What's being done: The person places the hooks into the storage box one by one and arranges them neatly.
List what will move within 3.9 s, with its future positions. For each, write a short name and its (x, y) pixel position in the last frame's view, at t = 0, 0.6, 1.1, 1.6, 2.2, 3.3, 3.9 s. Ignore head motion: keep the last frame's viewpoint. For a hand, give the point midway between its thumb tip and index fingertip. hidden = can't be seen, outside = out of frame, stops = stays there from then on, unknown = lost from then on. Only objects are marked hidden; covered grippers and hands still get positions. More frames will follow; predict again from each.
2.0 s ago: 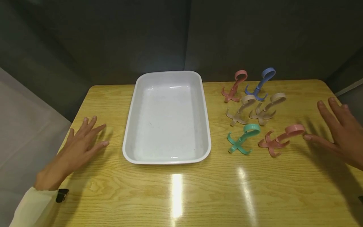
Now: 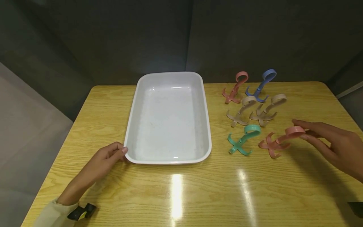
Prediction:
pink plastic hook: (279, 141) (279, 140) (279, 140) (283, 139) (290, 131) (283, 100) (256, 83)
right hand: (300, 128) (302, 128) (302, 127) (304, 123) (313, 109) (307, 71) (277, 59)

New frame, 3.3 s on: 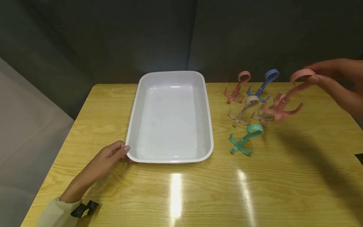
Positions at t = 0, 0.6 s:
pink plastic hook: (286, 100) (260, 83)
right hand: (311, 70) (280, 59)

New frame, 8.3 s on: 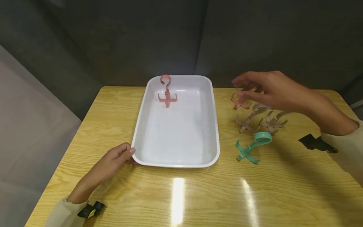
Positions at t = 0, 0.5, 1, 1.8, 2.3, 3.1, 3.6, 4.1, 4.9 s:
green plastic hook: (251, 147) (251, 147) (251, 147) (251, 147) (251, 147) (252, 147) (252, 147) (252, 141) (248, 125)

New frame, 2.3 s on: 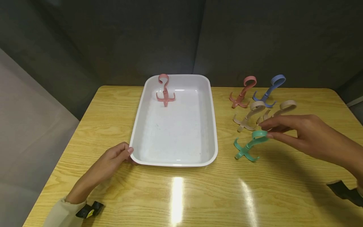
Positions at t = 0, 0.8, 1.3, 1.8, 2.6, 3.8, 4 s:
green plastic hook: (249, 146) (250, 146) (249, 145) (249, 140) (246, 124) (222, 94) (217, 93)
right hand: (268, 133) (266, 136) (265, 134) (265, 126) (263, 107) (235, 77) (230, 76)

